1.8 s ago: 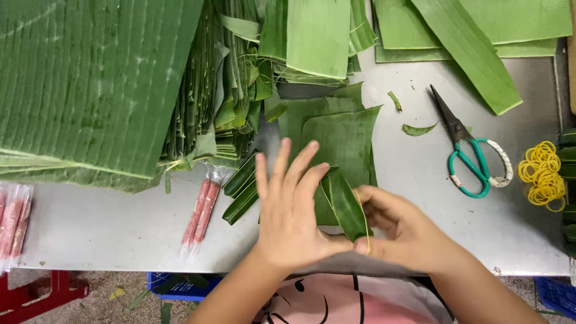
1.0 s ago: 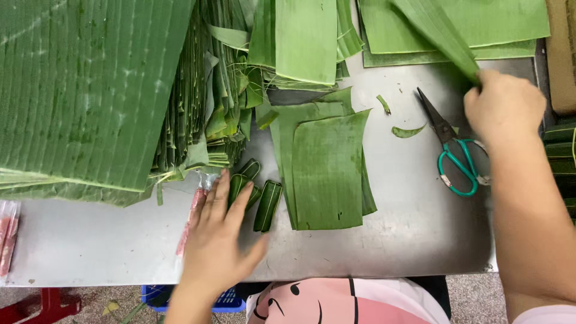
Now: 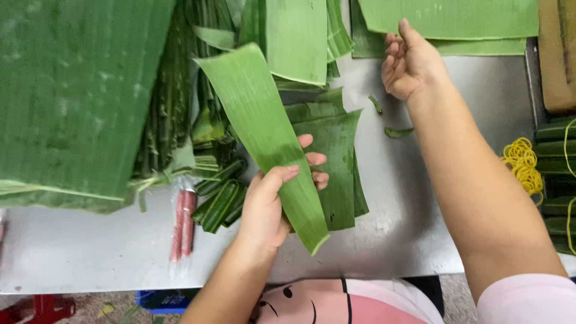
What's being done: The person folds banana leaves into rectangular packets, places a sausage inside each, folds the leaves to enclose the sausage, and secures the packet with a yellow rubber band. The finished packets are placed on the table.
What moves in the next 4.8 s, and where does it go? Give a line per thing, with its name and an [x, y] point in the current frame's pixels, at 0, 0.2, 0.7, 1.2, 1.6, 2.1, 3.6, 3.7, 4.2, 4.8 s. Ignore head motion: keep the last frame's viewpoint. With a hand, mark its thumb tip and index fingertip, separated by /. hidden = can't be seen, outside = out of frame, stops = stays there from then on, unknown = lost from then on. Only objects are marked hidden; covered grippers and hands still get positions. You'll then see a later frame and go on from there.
long narrow banana leaf strip: [265, 135] [273, 127] [271, 120] [224, 97] hidden hidden hidden hidden [312, 209] [288, 155]
large banana leaf sheet: [450, 16] [438, 32] [382, 107] [348, 118] [234, 108] [364, 105] [323, 119] [323, 118] [410, 113] [168, 123]
left hand: [291, 165]/[306, 134] [297, 162]/[311, 133] [285, 125]/[303, 109] [280, 131]/[283, 120] [228, 111]/[227, 111] [321, 162]/[323, 151] [274, 167]/[281, 148] [280, 162]/[290, 148] [252, 141]/[269, 115] [221, 129]/[248, 114]
right hand: [404, 18]/[399, 29] [403, 22]/[405, 34] [357, 147]/[354, 140] [386, 153]/[377, 149] [449, 181]/[430, 185] [357, 200]/[357, 177] [358, 182]/[360, 170] [362, 184]/[358, 178] [398, 162]/[389, 159] [465, 162]/[435, 194]

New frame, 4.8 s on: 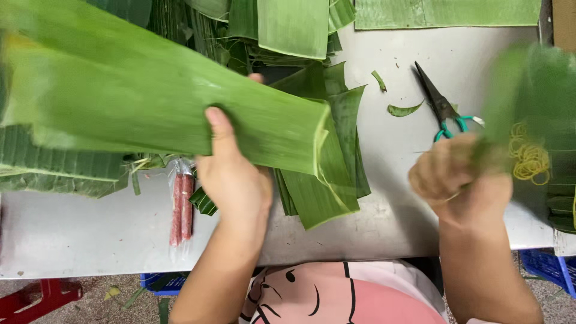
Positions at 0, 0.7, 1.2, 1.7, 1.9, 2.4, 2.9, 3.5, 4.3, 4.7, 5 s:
large banana leaf sheet: [171, 99] [142, 214] [235, 153] [299, 221] [316, 239] [344, 165] [311, 154] [312, 150] [309, 146] [310, 141] [308, 134]
pink wrapped sausage: [176, 209] [176, 209] [176, 209] [176, 209] [176, 209] [176, 209] [172, 198] [299, 175] hidden hidden hidden
left hand: [225, 110]/[252, 96] [181, 206]/[202, 184] [220, 255]/[225, 231] [281, 184]/[302, 179] [322, 216]/[326, 207] [210, 212]/[201, 195] [174, 205]/[163, 202] [270, 179]/[286, 178] [308, 179]/[304, 165] [304, 174]/[299, 158] [312, 181]/[304, 172]
right hand: [474, 148]/[441, 181] [460, 157]/[468, 179] [316, 262]/[286, 191] [328, 284]/[288, 230] [312, 227]/[326, 194] [339, 180]/[321, 160] [314, 203]/[296, 183] [344, 176]/[343, 189] [328, 179]/[320, 162] [324, 171]/[320, 155] [328, 160]/[311, 136]

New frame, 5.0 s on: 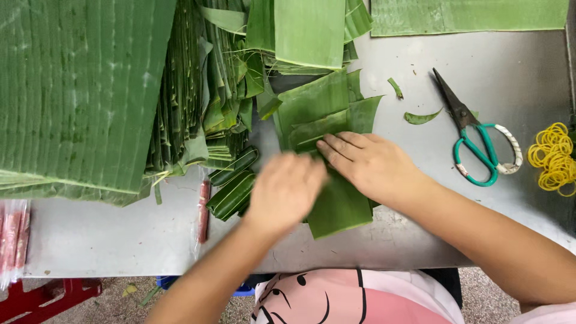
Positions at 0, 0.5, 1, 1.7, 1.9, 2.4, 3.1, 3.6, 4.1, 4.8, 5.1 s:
long narrow banana leaf strip: [317, 104] [317, 104] [312, 132] [315, 115] [317, 109] [312, 113] hidden hidden hidden hidden hidden
large banana leaf sheet: [320, 142] [326, 182] [322, 185] hidden hidden hidden hidden hidden hidden hidden hidden
banana leaf packet: hidden hidden hidden hidden hidden hidden [321, 193] [345, 201] [345, 218] [353, 217] [365, 220]
left hand: [323, 189]/[316, 181] [321, 215]/[323, 200] [319, 204]/[315, 187] [308, 164]/[307, 141] [313, 162]/[308, 132] [307, 145]/[302, 110] [335, 206]/[326, 168] [349, 244]/[335, 157] [357, 238]/[349, 181] [357, 263]/[348, 192] [353, 250]/[365, 191]
right hand: [339, 168]/[322, 144] [342, 216]/[333, 190] [334, 205]/[330, 184] [335, 164]/[323, 145] [329, 159]/[321, 134] [324, 147]/[320, 116] [343, 201]/[336, 161] [355, 238]/[352, 182] [350, 260]/[339, 206] [376, 248]/[361, 201] [374, 202]/[362, 189]

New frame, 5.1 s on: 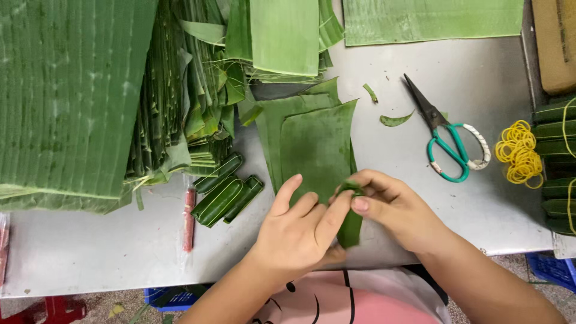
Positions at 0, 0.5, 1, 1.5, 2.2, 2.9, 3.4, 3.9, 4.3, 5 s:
large pale banana leaf sheet: [434, 20] [434, 20] [434, 20] [434, 20] [434, 20] [434, 20] [434, 20] [457, 3] [363, 79] [323, 204]
banana leaf packet: [349, 216] [377, 222] [352, 230] [332, 240] [262, 190] [319, 210] [234, 218] [228, 178] [215, 181] [215, 181]
yellow rubber band: hidden hidden hidden [358, 194] [305, 224] [328, 209] hidden hidden hidden hidden
left hand: [339, 247]/[347, 188] [377, 254]/[363, 185] [361, 271]/[338, 185] [343, 290]/[336, 191] [280, 223]/[267, 165] [343, 252]/[304, 166] [244, 255]/[228, 179] [246, 213]/[224, 179] [286, 171]/[278, 132] [77, 187]/[73, 155]
right hand: [357, 199]/[345, 187] [397, 191]/[373, 185] [522, 147]/[522, 144] [359, 206]/[357, 206] [355, 265]/[343, 256] [343, 227]/[323, 197] [353, 91]/[349, 82] outside [387, 167]/[379, 163] [558, 100]/[535, 117]

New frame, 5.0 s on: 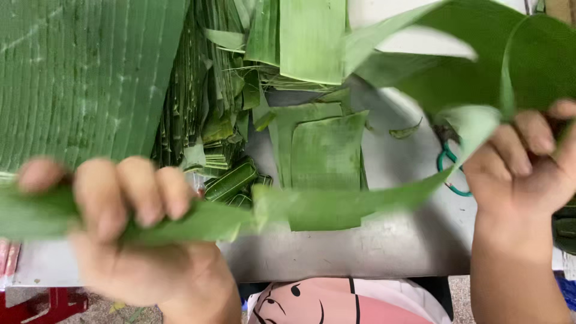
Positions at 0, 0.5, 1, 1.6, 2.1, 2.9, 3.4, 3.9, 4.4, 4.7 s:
large pale banana leaf sheet: [342, 202] [302, 113] [144, 152] [369, 146] [330, 128] [331, 164] [402, 178] [325, 219] [326, 239] [337, 152]
torn banana leaf piece: hidden hidden [470, 63] [472, 50] stops
left hand: [108, 174]/[107, 143] [311, 178]/[347, 146] [157, 288]/[200, 296] [333, 278]/[368, 224] [329, 221]/[343, 196] [316, 177]/[337, 167] [350, 222]/[367, 208] [335, 206]/[346, 185] [314, 247]/[307, 223] [201, 205]/[187, 193]
right hand: [573, 119]/[549, 134] [363, 213]/[354, 200] [498, 104]/[516, 84] [394, 183]/[356, 145] [356, 158]/[366, 144] [451, 135]/[477, 125] [405, 137]/[405, 109] [339, 283]/[329, 236] [344, 235]/[335, 221] [339, 199]/[324, 183]

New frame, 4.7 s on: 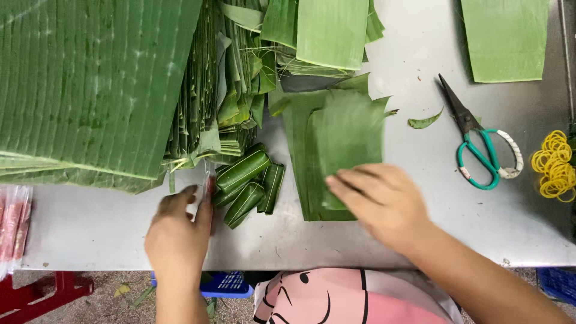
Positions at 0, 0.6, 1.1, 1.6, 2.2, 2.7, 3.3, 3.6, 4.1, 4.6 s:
large pale banana leaf sheet: [351, 148] [347, 160] [347, 160] [342, 152] [340, 147] [340, 144] [343, 189] [334, 168] hidden hidden
pink wrapped sausage: [211, 202] [296, 216] [340, 192] hidden hidden hidden hidden hidden hidden hidden
rectangular dark banana leaf piece: [337, 171] [337, 171] [337, 171] [337, 171] [337, 171] [337, 171] [337, 171] [347, 145] [350, 140] [347, 129]
left hand: [207, 201]/[193, 189] [303, 218]/[295, 213] [320, 190]/[310, 198] [331, 188]/[335, 173] [331, 180]/[334, 165] [329, 203]/[331, 182] [336, 202]/[330, 197] [336, 176]/[334, 161] [336, 169]/[332, 155] [334, 153]/[331, 122]
right hand: [352, 197]/[337, 181] [345, 223]/[336, 198] [365, 199]/[375, 204] [354, 194]/[352, 180] [355, 185]/[347, 167] [357, 162]/[345, 136] [354, 209]/[345, 180] [350, 194]/[345, 175] [351, 173]/[350, 159] [353, 152]/[349, 128]

